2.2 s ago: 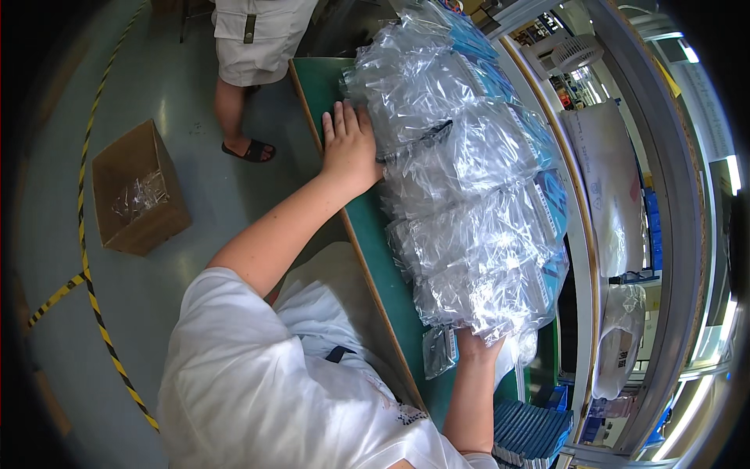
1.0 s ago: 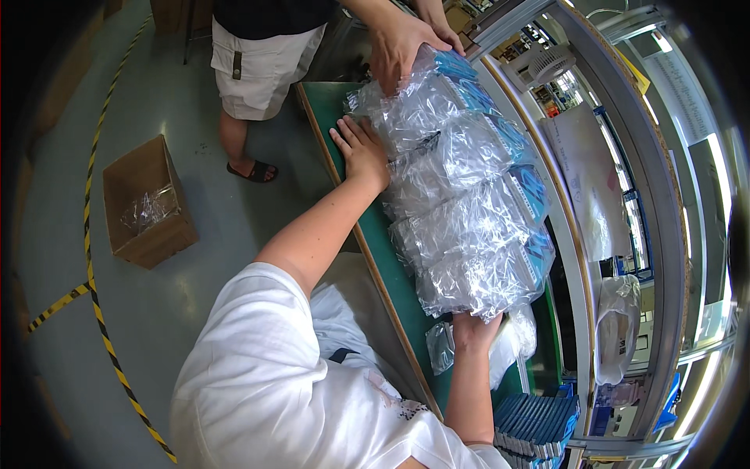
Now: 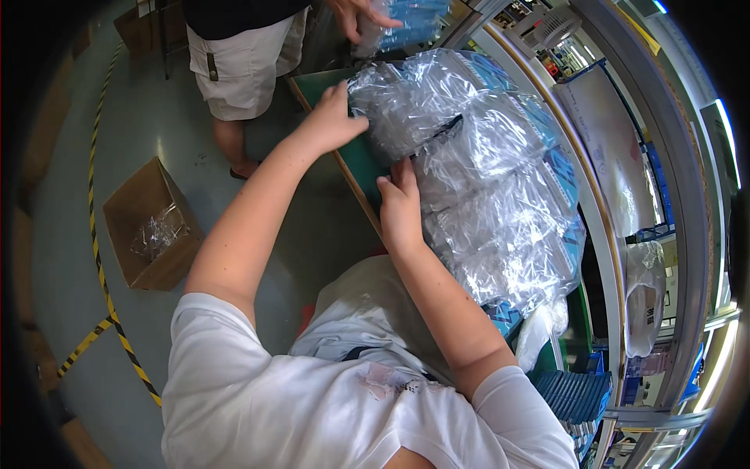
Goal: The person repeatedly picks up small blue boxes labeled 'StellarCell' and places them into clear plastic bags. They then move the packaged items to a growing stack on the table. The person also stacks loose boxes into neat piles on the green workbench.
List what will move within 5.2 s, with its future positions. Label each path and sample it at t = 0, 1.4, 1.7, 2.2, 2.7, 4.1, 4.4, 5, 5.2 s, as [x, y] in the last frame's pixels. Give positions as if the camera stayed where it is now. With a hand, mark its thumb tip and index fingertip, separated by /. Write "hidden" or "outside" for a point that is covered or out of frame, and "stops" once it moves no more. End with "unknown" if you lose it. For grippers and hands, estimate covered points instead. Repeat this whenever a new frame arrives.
single stack of bagged blue boxes: [424, 96] [414, 70] [406, 68] [404, 70] [423, 51] stops
large bunch of bagged blue boxes: [498, 205] [498, 205] [498, 205] [498, 205] [498, 205] [477, 167] [473, 163] [468, 159] [468, 159]
left hand: [367, 120]/[341, 80] [362, 44]/[355, 58] [356, 48]/[346, 52] [351, 44]/[342, 52] [319, 61]/[309, 51] [406, 108]/[405, 110] [403, 102]/[394, 102] [363, 139]/[349, 126] [457, 314]/[467, 285]
right hand: [384, 175]/[400, 154] [369, 111]/[403, 113] [364, 106]/[403, 108] [363, 115]/[400, 112] [440, 354]/[428, 327] [536, 235]/[506, 210] [529, 227]/[499, 202] [477, 342]/[500, 311] [469, 355]/[487, 338]

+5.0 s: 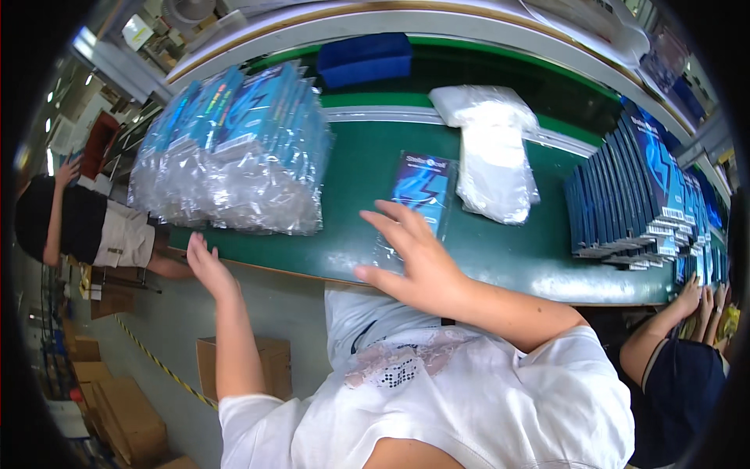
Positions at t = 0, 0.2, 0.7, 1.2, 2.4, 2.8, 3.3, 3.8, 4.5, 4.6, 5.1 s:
bagged blue StellarCell box: [421, 195] [425, 197] [398, 165] [403, 174] [403, 174] [403, 174] [403, 174] hidden hidden hidden hidden
blue StellarCell box: [659, 164] [659, 164] [659, 164] [653, 153] [509, 232] [514, 213] [570, 166] [406, 151] [387, 164] [386, 178] [386, 178]
clear plastic bag: hidden hidden hidden hidden [510, 172] [531, 175] [583, 194] [418, 178] [394, 192] stops
blue StellarCell box: hidden hidden hidden hidden [649, 174] [649, 174] [649, 174] [649, 174] [649, 174] [641, 165] [615, 224]
left hand: [192, 239]/[194, 233] [310, 275]/[293, 246] [401, 207]/[397, 174] [450, 209]/[450, 171] [463, 182]/[471, 169] [490, 195]/[486, 180] [506, 227]/[523, 240] [425, 184]/[397, 142] [401, 179]/[370, 141] [426, 182]/[408, 142] [480, 194]/[494, 184]
right hand: [366, 273]/[377, 213] [423, 268]/[421, 236] [471, 292]/[457, 245] [643, 165]/[672, 143] [517, 225]/[508, 194] [523, 215]/[520, 226] [561, 235]/[567, 203] [454, 305]/[440, 257] [644, 156]/[674, 143] [628, 168]/[655, 149] [636, 202]/[589, 189]

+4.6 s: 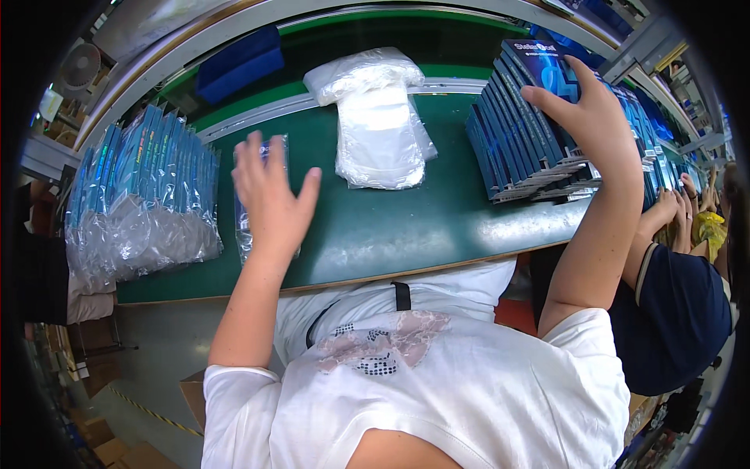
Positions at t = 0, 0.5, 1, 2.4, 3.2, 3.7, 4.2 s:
blue StellarCell box: [551, 84] [515, 161] [402, 207] [381, 204] [266, 168] [254, 179] [254, 179]
clear plastic bag: hidden [382, 139] [377, 127] [379, 213] [274, 191] [254, 195] [254, 195]
blue StellarCell box: hidden [567, 108] [567, 108] [567, 108] [567, 108] [574, 78] [385, 207]
left hand: [308, 171]/[278, 137] [366, 166]/[378, 151] [352, 171]/[361, 146] [329, 183]/[395, 193] [295, 179]/[258, 142] [357, 162]/[369, 153] [350, 156]/[358, 144]
right hand: [533, 91]/[568, 65] [541, 127]/[476, 128] [413, 185]/[388, 162] [356, 264]/[326, 259] [624, 117]/[625, 85] [536, 94]/[607, 44] [396, 187]/[369, 165]

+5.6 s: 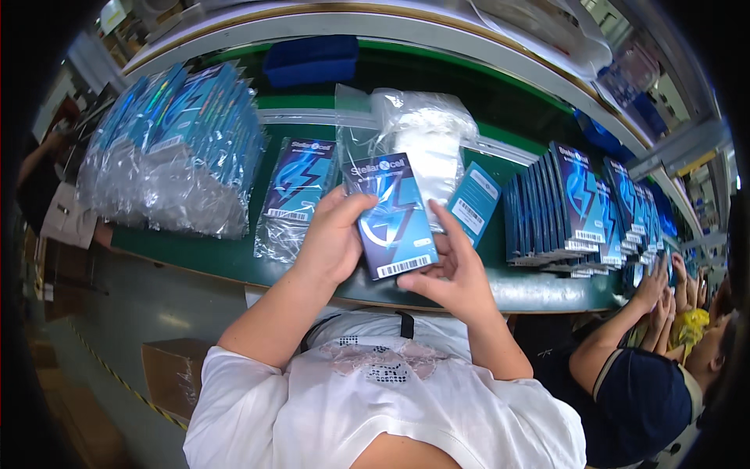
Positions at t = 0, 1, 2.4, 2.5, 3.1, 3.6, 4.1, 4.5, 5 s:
blue StellarCell box: [391, 216] [293, 169] [303, 179] stops
clear plastic bag: [369, 158] [297, 198] stops
blue StellarCell box: [473, 202] [474, 195] [431, 268] [434, 263] [423, 254] [424, 245] [417, 243] [433, 210] [421, 241]
clear plastic bag: hidden hidden [423, 181] [423, 179] [425, 172] [429, 174] [427, 185] [425, 182] [399, 263]
left hand: [377, 202]/[387, 185] [313, 184]/[277, 147] [387, 201]/[405, 194] [390, 201]/[405, 192] [397, 196]/[399, 191] [396, 205]/[408, 193] [403, 205]/[404, 209] [416, 210]/[426, 192] [414, 225]/[435, 239]
right hand: [404, 275]/[428, 209] [434, 243]/[447, 213] [478, 264]/[446, 242] [475, 265]/[448, 238] [454, 244]/[438, 205] [449, 237]/[449, 212] [446, 240]/[448, 234] [422, 275]/[478, 195] [397, 309]/[374, 302]

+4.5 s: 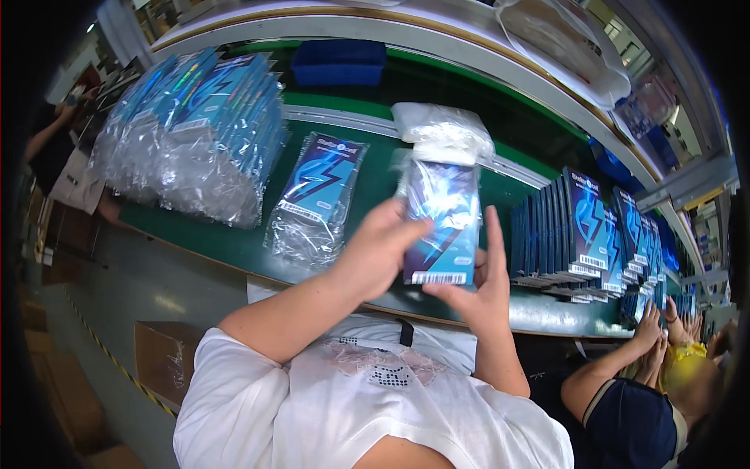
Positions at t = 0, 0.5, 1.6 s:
blue StellarCell box: [443, 223] [428, 252] [320, 168]
clear plastic bag: [439, 193] [408, 270] [318, 190]
left hand: [429, 219]/[440, 204] [426, 234]/[443, 250] [295, 150]/[305, 144]
right hand: [428, 283]/[489, 212] [401, 313]/[380, 304] [353, 152]/[364, 153]

